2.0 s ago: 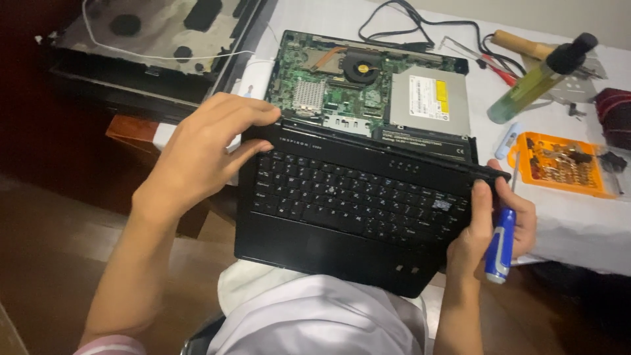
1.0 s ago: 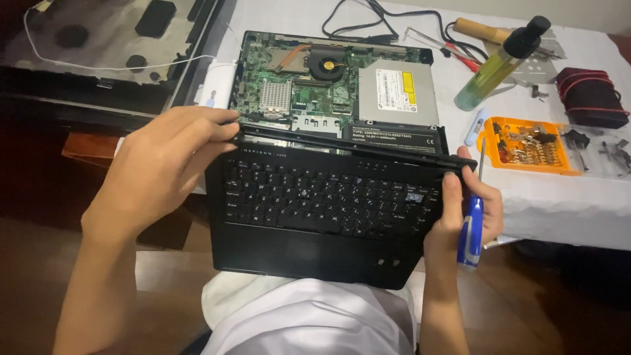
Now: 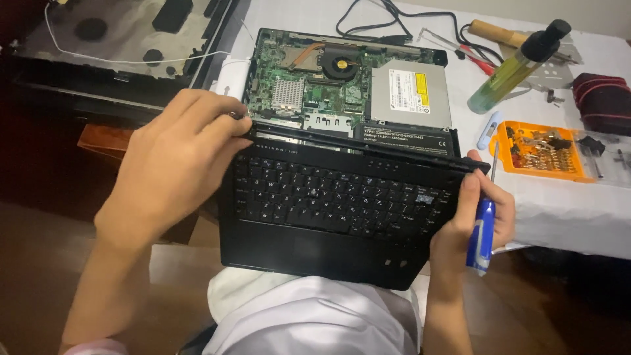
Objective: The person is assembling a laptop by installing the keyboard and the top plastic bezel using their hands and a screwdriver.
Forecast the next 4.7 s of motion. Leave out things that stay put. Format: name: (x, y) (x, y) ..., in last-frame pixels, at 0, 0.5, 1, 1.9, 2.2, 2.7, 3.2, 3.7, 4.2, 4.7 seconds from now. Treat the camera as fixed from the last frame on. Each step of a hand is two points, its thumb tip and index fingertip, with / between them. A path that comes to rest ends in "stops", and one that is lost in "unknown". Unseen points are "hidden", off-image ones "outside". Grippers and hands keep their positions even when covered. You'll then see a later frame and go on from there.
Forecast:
blue and grey screwdriver: (482, 232) (486, 236) (439, 229) (433, 232) (435, 235) (437, 235) (443, 235) (442, 236) (440, 238) (434, 237)
left hand: (243, 134)/(233, 129) (296, 151)/(279, 147) (306, 143)/(274, 153) (304, 142)/(276, 148) (304, 147)/(280, 143) (306, 146)/(297, 140) (302, 142)/(297, 144) (293, 144)/(289, 135) (298, 144)/(284, 141) (298, 147)/(300, 138)
right hand: (471, 177)/(474, 176) (492, 179)/(490, 180) (425, 172)/(426, 171) (415, 176)/(416, 171) (420, 181)/(419, 178) (430, 180)/(421, 180) (437, 176)/(422, 181) (423, 182)/(419, 187) (420, 185)/(416, 190) (412, 193)/(413, 192)

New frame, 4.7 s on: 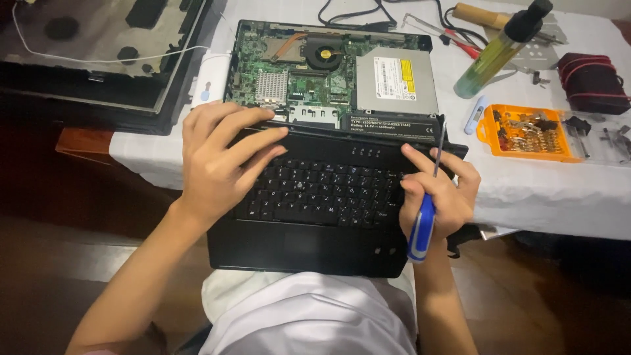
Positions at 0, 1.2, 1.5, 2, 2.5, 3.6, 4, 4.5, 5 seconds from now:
blue and grey screwdriver: (423, 225) (411, 136) (415, 124) (422, 133) (469, 179) (474, 200) (466, 206) (450, 209) (439, 205)
left hand: (282, 141)/(283, 131) (291, 146)/(279, 151) (291, 139)/(282, 142) (293, 134)/(281, 143) (291, 136)/(287, 139) (289, 136)/(286, 133) (291, 136)/(284, 138) (289, 149)/(289, 137) (234, 147)/(237, 111)
right hand: (399, 182)/(401, 181) (359, 145)/(359, 143) (357, 139)/(364, 151) (364, 140)/(362, 144) (421, 138)/(420, 126) (442, 156)/(447, 150) (439, 161)/(446, 153) (427, 160)/(439, 154) (414, 156)/(426, 148)

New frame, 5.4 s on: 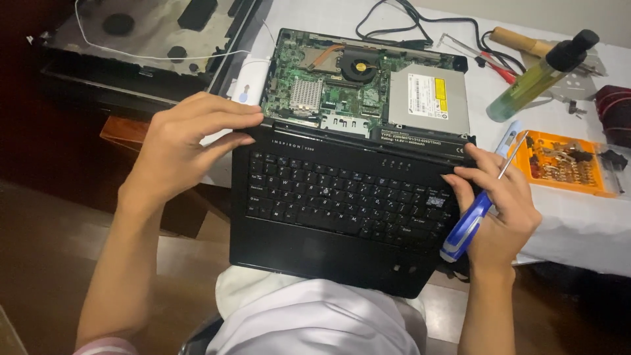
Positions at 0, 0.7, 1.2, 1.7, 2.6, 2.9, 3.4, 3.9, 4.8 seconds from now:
blue and grey screwdriver: (468, 224) (473, 214) (472, 218) (488, 220) (511, 217) (509, 217) (506, 219) (503, 217) (478, 209)
left hand: (253, 144)/(260, 118) (266, 125)/(262, 118) (267, 125)/(268, 111) (253, 118)/(269, 116) (245, 112)/(257, 107) (249, 116)/(257, 111) (248, 131)/(239, 103) (249, 128)/(241, 104) (346, 156)/(324, 124)
right hand: (449, 171)/(458, 168) (442, 165)/(460, 167) (447, 163)/(462, 171) (465, 167)/(481, 163) (501, 158)/(495, 150) (500, 158)/(494, 151) (502, 160)/(494, 154) (503, 156)/(495, 152) (481, 155)/(469, 162)

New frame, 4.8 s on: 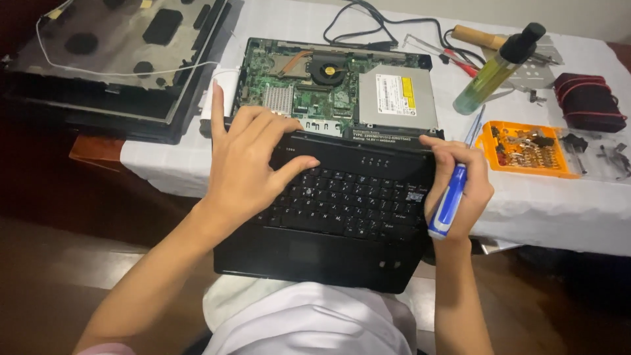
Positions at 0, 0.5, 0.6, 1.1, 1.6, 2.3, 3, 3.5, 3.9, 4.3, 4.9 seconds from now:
black laptop keyboard and top case: (327, 208) (323, 208) (323, 208) (325, 211) (327, 211) (326, 210) (331, 205) (334, 122) (343, 74) (331, 94) (330, 96)
blue and grey screwdriver: (450, 199) (494, 261) (490, 272) (462, 271) (463, 266) (456, 271) (485, 270) (576, 183) (546, 74) (501, 129) (476, 136)
thin white wire: (91, 73) (91, 73) (91, 73) (91, 73) (84, 80) (83, 79) (88, 65) (98, 62) stops
left hand: (321, 160)/(296, 130) (229, 166)/(193, 128) (213, 179)/(188, 154) (203, 145)/(193, 136) (229, 59)/(243, 66) (208, 71)/(221, 71) (217, 62)/(234, 43) (128, 69)/(198, 76) (220, 35)/(233, 32) (234, 51)/(248, 62) (233, 62)/(252, 70)
right hand: (446, 148)/(436, 155) (499, 219)/(490, 218) (495, 216)/(478, 232) (441, 227)/(459, 243) (434, 220)/(459, 239) (437, 220)/(455, 245) (455, 212)/(475, 237) (516, 108)/(552, 142) (494, 41)/(519, 51) (464, 100)/(476, 111) (438, 114)/(455, 123)

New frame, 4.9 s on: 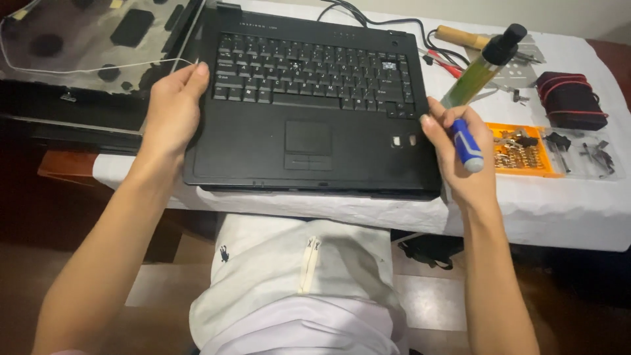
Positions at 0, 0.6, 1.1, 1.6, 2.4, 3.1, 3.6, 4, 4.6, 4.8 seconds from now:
black laptop keyboard and top case: (311, 102) (315, 102) (314, 106) (316, 108) (315, 110) (317, 110) (324, 116) stops
blue and grey screwdriver: (465, 143) (464, 154) (463, 151) (465, 152) (426, 163) (431, 165) (419, 91) (408, 61) (424, 58) (424, 57)
left hand: (202, 66)/(225, 74) (220, 75)/(213, 71) (223, 81)/(207, 74) (233, 83)/(211, 68) (302, 154)/(297, 102) (302, 155)/(293, 114) (351, 92)/(331, 56) (348, 41)/(339, 40) (352, 39)/(344, 38) (354, 45)/(345, 41)
right hand: (426, 120)/(443, 129) (427, 120)/(445, 133) (420, 123)/(442, 131) (420, 128)/(441, 133) (392, 138)/(418, 149) (390, 137)/(415, 153) (385, 77)/(410, 79) (399, 46)/(409, 47) (409, 46)/(417, 47) (410, 44)/(418, 46)

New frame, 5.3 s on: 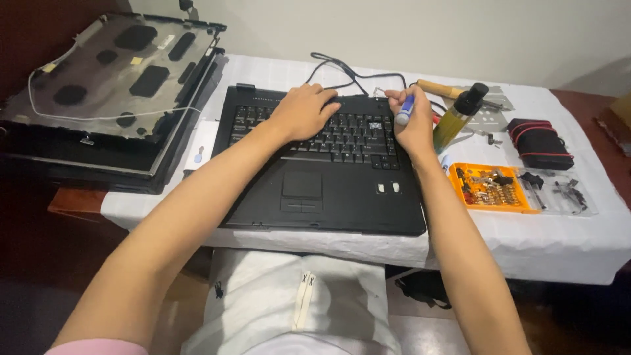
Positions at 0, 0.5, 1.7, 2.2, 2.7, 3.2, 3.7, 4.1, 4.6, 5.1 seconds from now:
blue and grey screwdriver: (406, 107) (412, 108) (418, 109) (409, 110) (412, 106) (401, 111) (410, 109) (425, 104) (395, 112) (372, 125)
left hand: (339, 103)/(335, 95) (338, 104)/(332, 95) (215, 144)/(228, 137) (221, 146)/(231, 140) (242, 154)/(245, 146) (254, 174)/(257, 158) (243, 157)/(239, 136) (203, 120)/(196, 108) (265, 173)/(250, 143) (269, 177)/(261, 144)
right hand: (390, 98)/(399, 100) (393, 99)/(404, 106) (389, 101)/(400, 102) (388, 106)/(397, 106) (387, 107)/(398, 106) (391, 110)/(398, 106) (389, 106)/(399, 106) (397, 95)/(406, 100) (380, 105)/(389, 109) (358, 111)/(376, 117)

